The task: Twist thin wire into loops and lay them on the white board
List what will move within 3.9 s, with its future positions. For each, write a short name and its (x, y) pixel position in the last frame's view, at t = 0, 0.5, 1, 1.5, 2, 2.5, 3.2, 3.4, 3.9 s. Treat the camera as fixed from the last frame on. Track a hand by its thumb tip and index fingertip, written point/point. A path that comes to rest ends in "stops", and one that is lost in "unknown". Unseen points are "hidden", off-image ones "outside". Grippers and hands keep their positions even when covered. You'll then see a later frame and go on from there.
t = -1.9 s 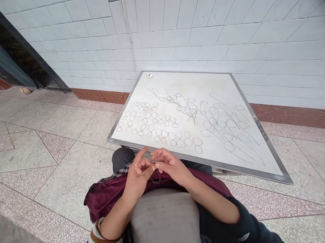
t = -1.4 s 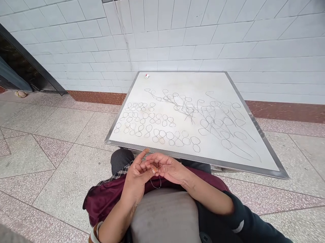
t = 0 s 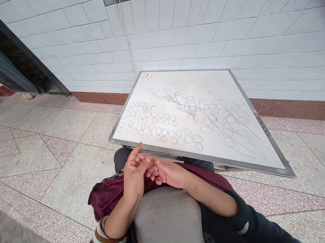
thin wire twisted into small loops: (153, 167) (154, 168) (151, 165) (150, 163) (152, 156) (157, 144) (162, 109) (160, 108) (160, 106)
left hand: (149, 157)/(142, 144) (151, 158)/(144, 145) (149, 159)/(143, 147) (147, 157)/(139, 145) (148, 152)/(143, 141) (140, 149)/(137, 142) unknown
right hand: (157, 159)/(148, 169) (157, 160)/(150, 172) (153, 164)/(152, 167) (154, 162)/(153, 165) (155, 157)/(154, 158) (160, 143)/(160, 145) (162, 109)/(164, 109) (160, 108)/(162, 108) (160, 104)/(161, 105)

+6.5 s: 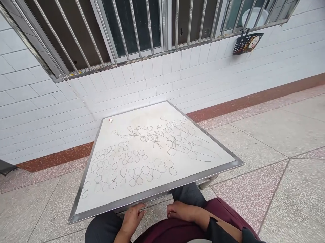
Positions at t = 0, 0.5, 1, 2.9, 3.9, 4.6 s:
thin wire with a long tail: hidden hidden (180, 150) (169, 136) (151, 187) (142, 193)
left hand: (143, 211)/(146, 207) (159, 210)/(163, 206) (160, 210)/(163, 206) (146, 166)/(144, 155) (149, 186)/(144, 172) (136, 193)/(140, 183)
right hand: (170, 217)/(167, 219) (174, 210)/(170, 215) (178, 151)/(177, 152) (172, 133)/(173, 131) (151, 179)/(148, 181) (145, 189)/(143, 191)

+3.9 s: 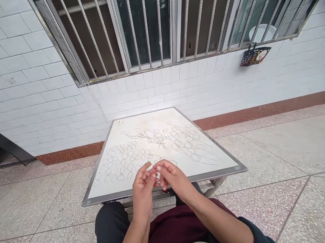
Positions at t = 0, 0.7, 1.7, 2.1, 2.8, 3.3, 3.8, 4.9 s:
thin wire with a long tail: (156, 173) (148, 178) (142, 187) (139, 187) (127, 195) (140, 192) (143, 187) (149, 197)
left hand: (154, 171)/(150, 162) (143, 176)/(147, 170) (139, 181)/(133, 169) (136, 182)/(130, 171) (120, 189)/(112, 179) (135, 190)/(128, 179) (143, 191)/(136, 178) (147, 193)/(140, 178)
right hand: (157, 165)/(153, 169) (150, 174)/(149, 177) (142, 175)/(144, 178) (139, 177)/(142, 181) (135, 198)/(134, 189) (142, 180)/(144, 176) (146, 176)/(146, 179) (145, 176)/(145, 181)

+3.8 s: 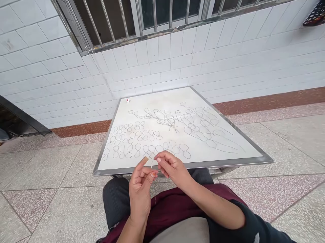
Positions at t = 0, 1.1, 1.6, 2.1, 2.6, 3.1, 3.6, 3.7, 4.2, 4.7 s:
thin wire with a long tail: (153, 169) (160, 179) (156, 173) (152, 171) (158, 175) (158, 180) (160, 183) (157, 179) (153, 179) (148, 175)
left hand: (152, 172)/(145, 159) (157, 175)/(150, 160) (158, 172)/(152, 158) (150, 170)/(144, 157) (157, 175)/(149, 159) (155, 175)/(149, 163) (155, 174)/(149, 160) (153, 173)/(145, 159) (147, 172)/(138, 159) (144, 172)/(137, 160)
right hand: (157, 159)/(155, 161) (155, 158)/(154, 163) (158, 157)/(155, 159) (158, 158)/(153, 162) (157, 159)/(154, 164) (156, 162)/(152, 165) (156, 162)/(151, 164) (159, 164)/(154, 161) (155, 174)/(150, 169) (154, 182)/(149, 179)

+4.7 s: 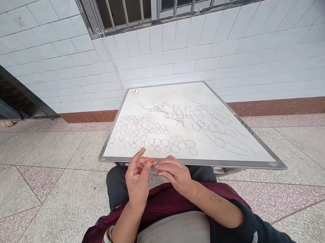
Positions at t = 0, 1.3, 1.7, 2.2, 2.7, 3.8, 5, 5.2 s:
thin wire with a long tail: (154, 165) (153, 165) (153, 166) (156, 166) (158, 164) (159, 163) (157, 159) (155, 160)
left hand: (151, 162)/(144, 149) (152, 168)/(144, 147) (151, 169)/(149, 148) (151, 168)/(151, 149) (152, 168)/(155, 151) (155, 167)/(159, 151) (142, 161)/(144, 151) (146, 162)/(146, 155)
right hand: (160, 173)/(155, 169) (163, 164)/(153, 158) (163, 166)/(153, 164) (164, 167)/(154, 167) (163, 165)/(155, 165) (161, 162)/(162, 169) (164, 156)/(162, 158) (164, 158)/(159, 160)

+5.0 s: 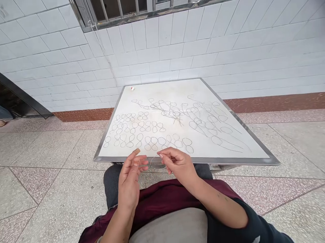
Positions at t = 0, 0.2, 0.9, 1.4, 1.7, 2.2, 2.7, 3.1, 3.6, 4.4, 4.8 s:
thin wire with a long tail: (152, 159) (151, 160) (154, 164) (156, 166) (154, 165) (154, 164) (152, 165) (152, 168) (153, 168) stops
left hand: (137, 161)/(139, 151) (142, 162)/(141, 155) (148, 165)/(148, 153) (155, 170)/(154, 156) (152, 168)/(151, 155) (151, 168)/(149, 155) (153, 166)/(141, 149) (151, 167)/(140, 150) (152, 166)/(143, 152) (149, 166)/(137, 151) (152, 168)/(140, 150)
right hand: (160, 155)/(158, 158) (160, 158)/(155, 160) (159, 157)/(154, 159) (158, 159)/(155, 159) (159, 163)/(153, 156) (159, 162)/(152, 156) (157, 164)/(153, 155) (153, 171)/(152, 169) (154, 168)/(156, 169) (155, 164)/(157, 167) (156, 162)/(158, 165)

